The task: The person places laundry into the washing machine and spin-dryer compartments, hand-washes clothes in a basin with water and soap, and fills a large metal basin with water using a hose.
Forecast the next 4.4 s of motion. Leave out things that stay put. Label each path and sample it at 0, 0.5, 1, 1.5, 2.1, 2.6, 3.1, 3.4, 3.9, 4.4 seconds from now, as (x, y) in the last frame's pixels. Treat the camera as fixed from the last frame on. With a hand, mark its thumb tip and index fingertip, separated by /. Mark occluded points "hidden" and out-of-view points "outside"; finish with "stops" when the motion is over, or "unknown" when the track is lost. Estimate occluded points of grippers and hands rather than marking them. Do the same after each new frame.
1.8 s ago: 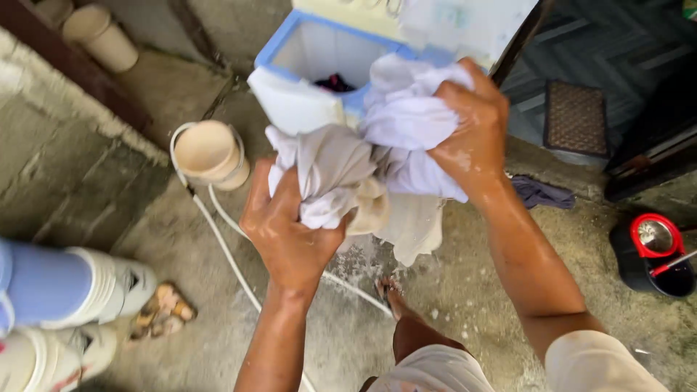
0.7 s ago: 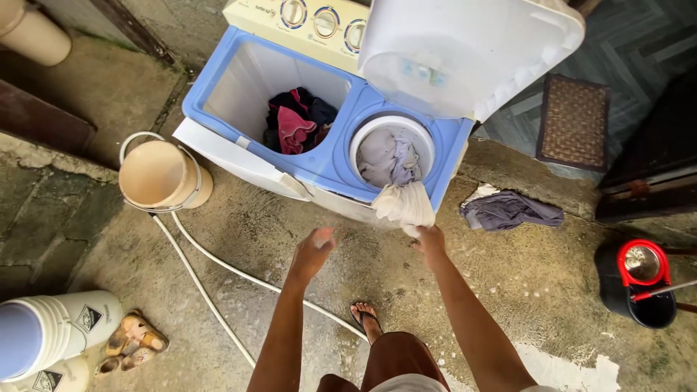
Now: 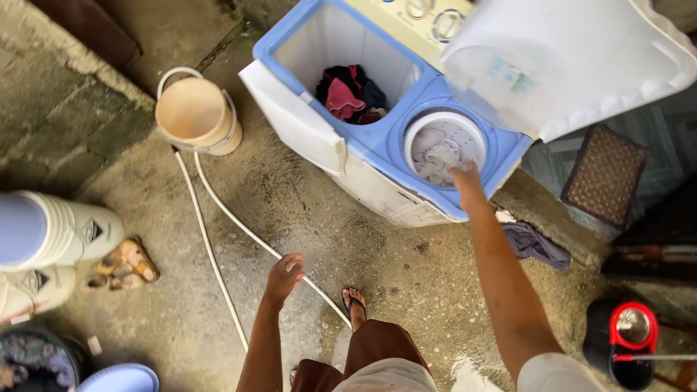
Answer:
white garment with yellow trim: hidden outside outside outside outside outside outside outside outside (605, 383)
green and white striped garment: hidden outside outside outside outside outside outside outside (327, 358) (549, 178)
left hand: (300, 263)/(301, 257) outside outside outside outside outside outside outside outside (490, 312)/(540, 256)
right hand: (447, 167)/(455, 157) (290, 300)/(279, 291) outside outside outside outside outside outside (338, 382)/(328, 365) (552, 242)/(566, 209)

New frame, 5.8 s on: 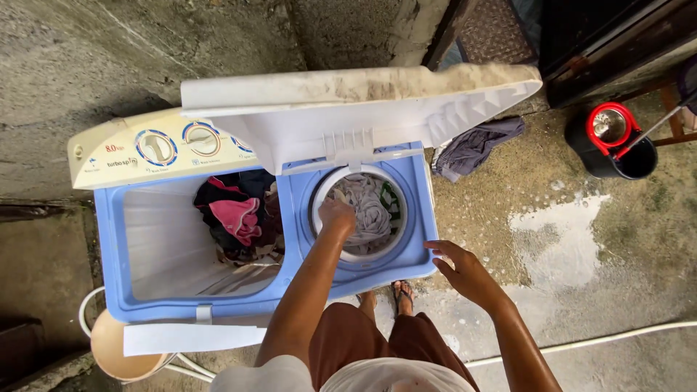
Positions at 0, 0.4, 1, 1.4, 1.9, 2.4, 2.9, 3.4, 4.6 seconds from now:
white spin-dryer lid: (359, 114) (359, 114) (332, 111) (327, 216) (343, 223) stops
left hand: (354, 222)/(352, 204) (370, 229)/(366, 223) (257, 290)/(261, 297) (183, 330)/(189, 320) (231, 158)/(253, 163) (234, 137)/(229, 138) (295, 218)/(285, 200) (293, 229)/(289, 202) (300, 233)/(289, 202)
right hand: (433, 261)/(424, 243) (432, 219)/(416, 204) (402, 153)/(386, 154) (391, 264)/(370, 238) (379, 242)/(374, 223) (383, 233)/(374, 221) (391, 233)/(377, 222) stops

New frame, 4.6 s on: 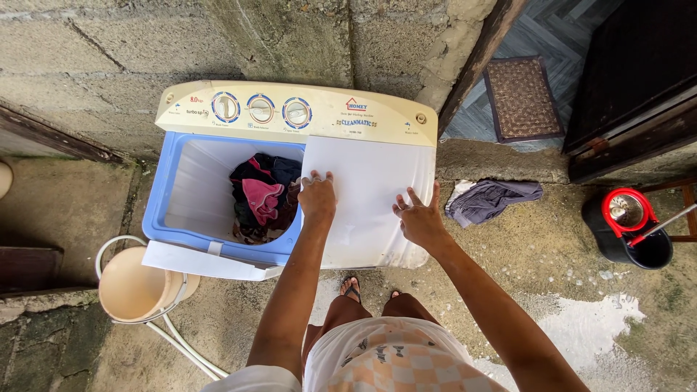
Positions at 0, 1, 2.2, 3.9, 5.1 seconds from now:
white spin-dryer lid: (368, 203) (368, 203) (368, 203) (340, 141) (393, 86)
left hand: (330, 200)/(329, 172) (330, 200)/(329, 173) (332, 199)/(325, 174) (315, 249)/(317, 246) (385, 220)/(405, 195)
right hand: (406, 221)/(396, 209) (406, 221)/(396, 209) (401, 225)/(395, 206) (397, 164)/(394, 157) (416, 201)/(408, 199)

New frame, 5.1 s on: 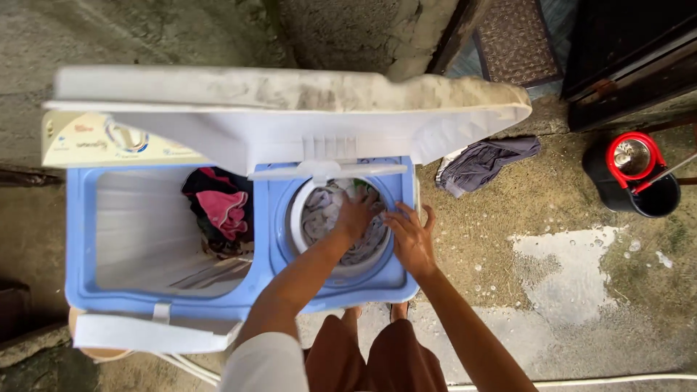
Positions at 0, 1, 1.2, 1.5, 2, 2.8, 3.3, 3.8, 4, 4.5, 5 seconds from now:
white garment with yellow trim: (338, 223) (339, 238) (355, 240) (336, 225) (366, 225) (374, 222) (348, 225) (358, 226) (350, 210) (318, 265) hidden
green and white striped garment: hidden (318, 207) (320, 214) (339, 263) (354, 209) (358, 225) (339, 264) (324, 262) (318, 261) (302, 259) hidden
white spin-dryer lid: (321, 114) (321, 114) (321, 114) (321, 114) (321, 114) (321, 114) (321, 114) (321, 114) (321, 114) (321, 114) (257, 184)
clear round inner lid: (327, 171) (327, 171) (327, 171) (327, 171) (327, 171) (327, 171) (327, 171) (327, 171) (327, 171) (313, 203) (274, 306)
left hand: (363, 237)/(383, 204) (357, 231)/(354, 216) (360, 219)/(354, 198) (358, 243)/(353, 228) (361, 172)/(351, 148) (360, 185)/(354, 172) (334, 232)/(307, 211) (360, 244)/(347, 199) (359, 234)/(348, 192) (227, 257)/(227, 244) (170, 279)/(180, 264)
right hand: (395, 222)/(385, 221) (394, 229)/(387, 231) (393, 228)/(387, 228) (393, 223)/(389, 226) (397, 216)/(393, 217) (398, 219)/(391, 218) (389, 232)/(383, 234) (388, 224)/(383, 223) (386, 217)/(380, 216) (347, 237)/(350, 198) (339, 232)/(327, 194)

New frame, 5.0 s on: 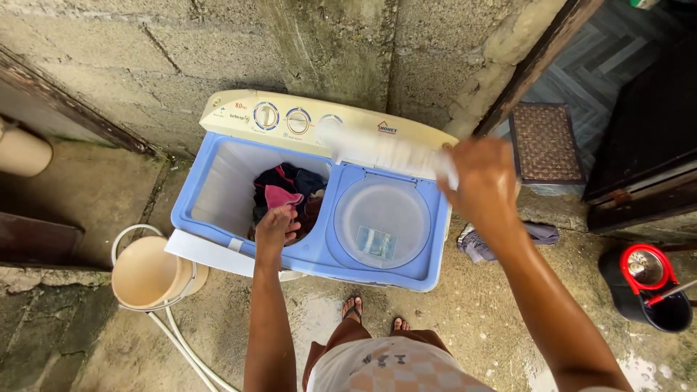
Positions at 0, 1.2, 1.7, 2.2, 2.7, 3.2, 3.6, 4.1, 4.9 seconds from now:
white spin-dryer lid: (390, 150) (391, 224) stops
left hand: (286, 213)/(290, 209) (354, 222)/(333, 197) (354, 221)/(333, 196) (354, 221)/(333, 196) (354, 221)/(333, 196) (353, 220)/(333, 196) (354, 221)/(333, 196) (355, 221)/(334, 196) (295, 260)/(289, 250)
right hand: (437, 183)/(441, 155) (409, 263)/(406, 228) (409, 262)/(406, 227) (409, 262)/(405, 227) (409, 261)/(405, 226) (409, 261)/(406, 226) (409, 261)/(406, 226) (408, 261)/(407, 226) (383, 294)/(365, 252)

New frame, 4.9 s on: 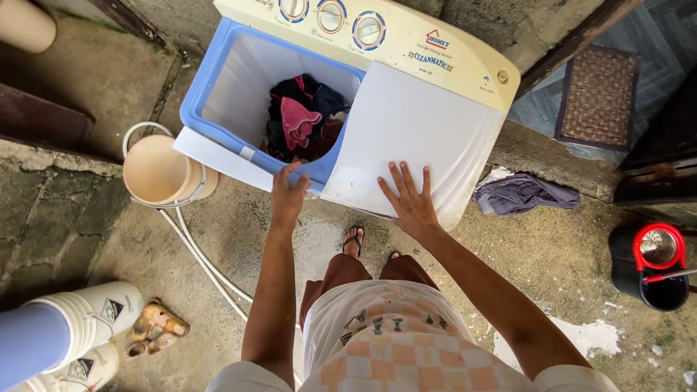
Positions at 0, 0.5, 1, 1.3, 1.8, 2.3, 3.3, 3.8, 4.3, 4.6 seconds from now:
white garment with yellow trim: hidden hidden hidden hidden hidden (435, 161) (408, 184) (417, 180) (417, 182) (410, 174)
white spin-dryer lid: (414, 147) (414, 147) (414, 147) (426, 123) (485, 32) stops
clear round inner lid: hidden hidden hidden (396, 177) (417, 140) (463, 66) stops
left hand: (306, 175)/(301, 164) (312, 187)/(308, 178) (315, 188)/(313, 179) (314, 176)/(315, 173) (402, 179)/(414, 174) (447, 150)/(448, 133) (419, 165)/(413, 154) (416, 161)/(410, 152) (415, 159)/(412, 150) (421, 163)/(420, 154)
right hand: (393, 222)/(381, 177) (388, 221)/(380, 176) (390, 223)/(377, 181) (434, 178)/(438, 163) (501, 141)/(506, 121) (466, 169)/(457, 164) (416, 195)/(416, 195) (422, 196)/(425, 191) (424, 197)/(426, 189) (423, 190)/(424, 192)

